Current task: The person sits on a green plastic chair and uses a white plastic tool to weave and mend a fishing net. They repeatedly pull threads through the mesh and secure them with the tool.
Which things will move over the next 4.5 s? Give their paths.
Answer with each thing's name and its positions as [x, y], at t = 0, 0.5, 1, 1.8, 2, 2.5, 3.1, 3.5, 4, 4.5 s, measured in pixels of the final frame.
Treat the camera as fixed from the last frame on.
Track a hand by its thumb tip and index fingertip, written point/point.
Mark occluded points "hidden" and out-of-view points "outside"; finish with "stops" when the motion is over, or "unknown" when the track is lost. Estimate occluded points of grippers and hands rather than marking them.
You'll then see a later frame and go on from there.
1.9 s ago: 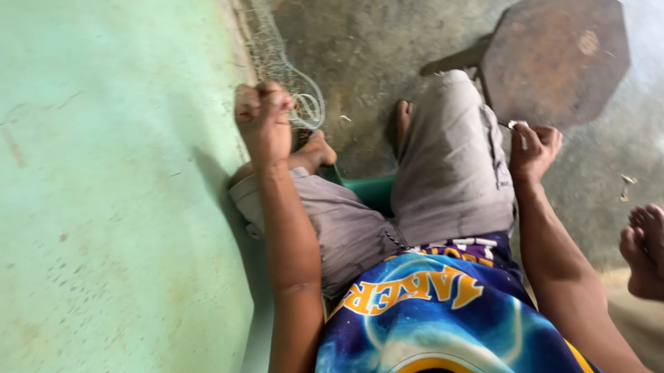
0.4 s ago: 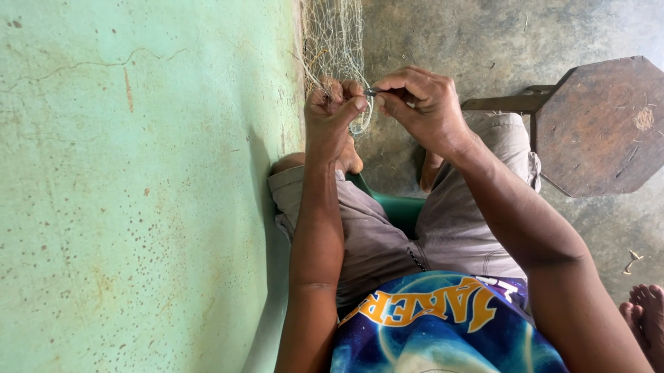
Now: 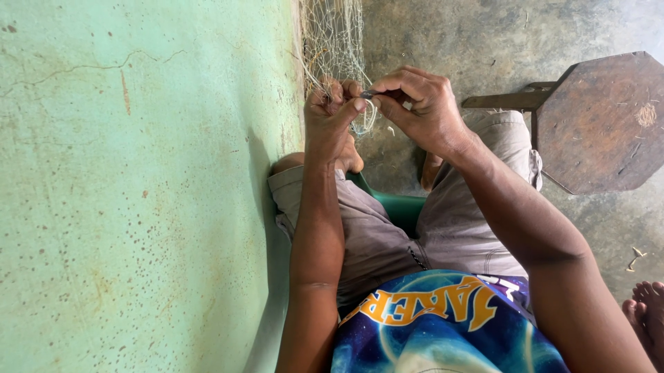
pale mesh fishing net: [335, 60] [335, 61] [335, 63] [335, 65] [337, 63] [335, 61] [349, 66] [384, 88] [366, 61] [334, 66]
small razor blade: [368, 94] [368, 93] [368, 96] [365, 98] [365, 101] [391, 84] [595, 139] [617, 150] [617, 150] hidden
white plastic netting needle: hidden hidden hidden hidden hidden hidden hidden hidden [556, 107] outside
left hand: [363, 102]/[342, 105] [365, 102]/[344, 108] [366, 104]/[345, 110] [366, 104]/[339, 112] [367, 104]/[341, 114] [363, 105]/[340, 114] [358, 104]/[356, 107] [338, 147]/[335, 132] [331, 119]/[315, 122] [325, 112]/[314, 110]
right hand: [372, 98]/[372, 91] [374, 96]/[373, 91] [373, 96]/[373, 92] [373, 96]/[372, 94] [372, 98]/[371, 97] [398, 86]/[397, 84] [592, 130]/[595, 132] [413, 148]/[418, 122] [513, 110]/[517, 101] outside/[636, 112]

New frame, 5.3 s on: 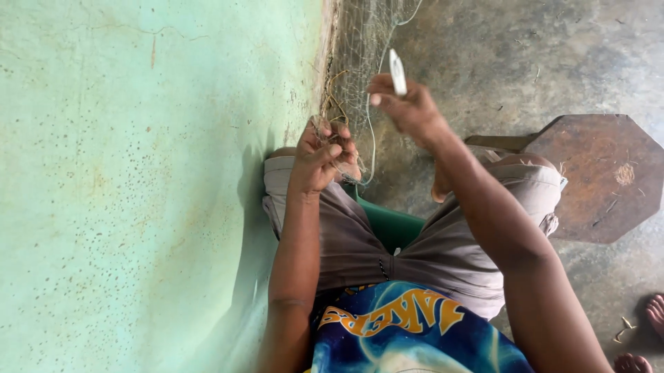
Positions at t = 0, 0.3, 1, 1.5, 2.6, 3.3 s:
pale mesh fishing net: [355, 83] [366, 76] [368, 79] [358, 84] [332, 89] [336, 90]
white plastic netting needle: [397, 75] [427, 89] [438, 103] [421, 111] [402, 132] [364, 140]
left hand: [340, 148]/[328, 135] [350, 129]/[347, 114] [354, 126]/[356, 123] [334, 121]/[344, 115] [333, 120]/[332, 118] [333, 122]/[338, 117]
right hand: [370, 100]/[375, 83] [398, 106]/[401, 107] [409, 114]/[409, 115] [394, 122]/[392, 123] [403, 140]/[397, 123] [366, 146]/[366, 132]

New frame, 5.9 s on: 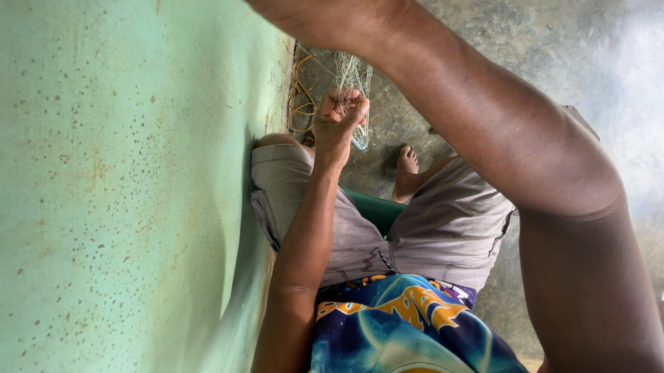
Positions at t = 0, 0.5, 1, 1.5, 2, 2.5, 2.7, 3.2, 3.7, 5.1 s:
pale mesh fishing net: [353, 76] [355, 93] [358, 75] [378, 66] [383, 69] [386, 68] [389, 65] [386, 55] [383, 55] [375, 52]
white plastic netting needle: hidden hidden [218, 1] [415, 93] [417, 88] [411, 96] [407, 97] [419, 120] [421, 90] [420, 59]
left hand: [367, 104]/[355, 94] [370, 104]/[357, 94] [367, 101]/[354, 95] [382, 103]/[375, 96] [389, 105]/[381, 96] [390, 108]/[384, 101] [394, 111]/[387, 102] [394, 98]/[384, 87] [394, 99]/[385, 93] [387, 96]/[378, 87]

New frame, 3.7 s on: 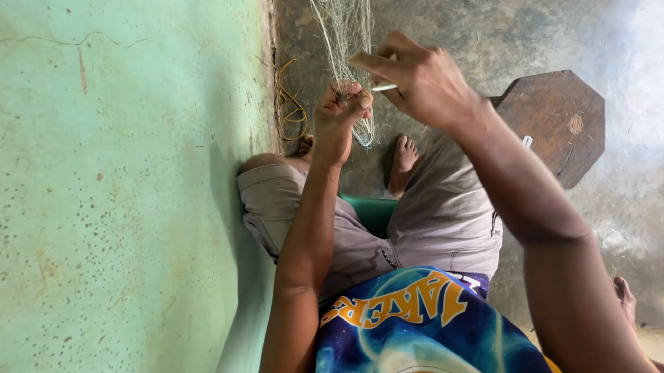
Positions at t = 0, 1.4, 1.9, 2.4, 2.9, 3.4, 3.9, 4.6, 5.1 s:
pale mesh fishing net: [348, 57] [338, 56] [343, 61] [347, 67] [347, 82] [341, 70] [332, 72] [315, 73] [314, 73]
white plastic netting needle: [392, 87] [380, 60] [419, 109] [384, 203] [376, 232] [399, 217] [408, 211] [461, 185] [467, 168]
left hand: [367, 100]/[357, 95] [359, 99]/[349, 91] [360, 101]/[350, 91] [364, 117]/[357, 104] [364, 144]/[358, 131] [348, 111]/[350, 100] [341, 109]/[339, 100] [332, 121]/[319, 115] [326, 122]/[316, 123]
right hand: [388, 71]/[356, 58] [341, 69]/[346, 77] [386, 115]/[382, 98] [365, 195]/[355, 190] [365, 227]/[354, 224] [382, 213]/[367, 210] [384, 207]/[375, 206] [428, 179]/[420, 177] [451, 152]/[443, 149]

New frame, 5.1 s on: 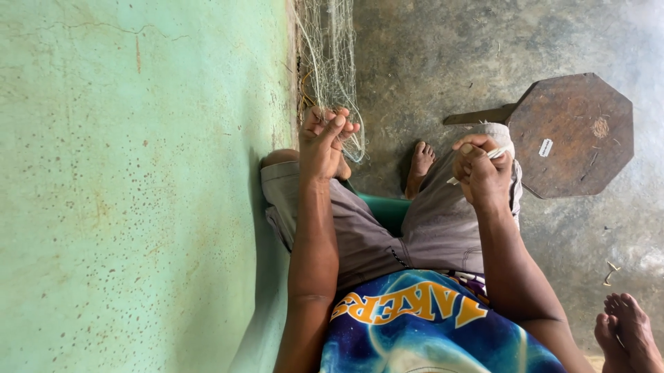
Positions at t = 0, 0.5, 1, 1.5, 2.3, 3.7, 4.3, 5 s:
white plastic netting needle: [479, 164] [399, 213] [323, 210] [344, 163] [373, 98] [410, 124] [365, 101] [359, 107]
left hand: [343, 118]/[333, 119] [338, 123]/[332, 124] [328, 119]/[339, 128] [324, 118]/[327, 119] [331, 115]/[333, 118] [336, 110]/[341, 113] [337, 113]/[345, 110] [341, 114]/[350, 108]
right hand: [463, 148]/[455, 145] [371, 208]/[356, 197] [306, 209]/[296, 187] [337, 191]/[326, 169] [374, 102]/[377, 94] [407, 136]/[396, 133] [370, 100]/[369, 100] [356, 107]/[355, 104]

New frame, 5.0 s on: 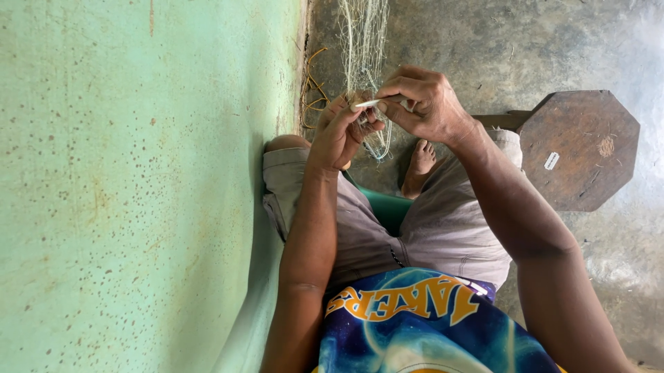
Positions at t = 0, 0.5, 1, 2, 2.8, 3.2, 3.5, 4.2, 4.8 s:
pale mesh fishing net: [362, 64] [361, 66] [364, 65] [351, 67] [347, 61] [350, 63] [350, 66] [359, 62] [355, 59]
white plastic netting needle: [382, 102] [377, 104] [388, 103] [404, 97] [407, 99] [390, 97] [377, 93] [370, 104] [475, 116]
left hand: [359, 105]/[369, 100] [360, 106]/[366, 104] [362, 110]/[369, 103] [349, 105]/[357, 105] [345, 96]/[352, 100] [350, 98]/[354, 100] [348, 99]/[356, 99] [354, 103]/[364, 101] [356, 96]/[359, 95]
right hand: [378, 102]/[377, 98] [387, 102]/[384, 87] [398, 100]/[391, 85] [412, 92]/[410, 92] [412, 105]/[401, 96] [396, 98]/[390, 95] [378, 88]/[385, 89] [366, 95]/[378, 105] [473, 118]/[454, 108]

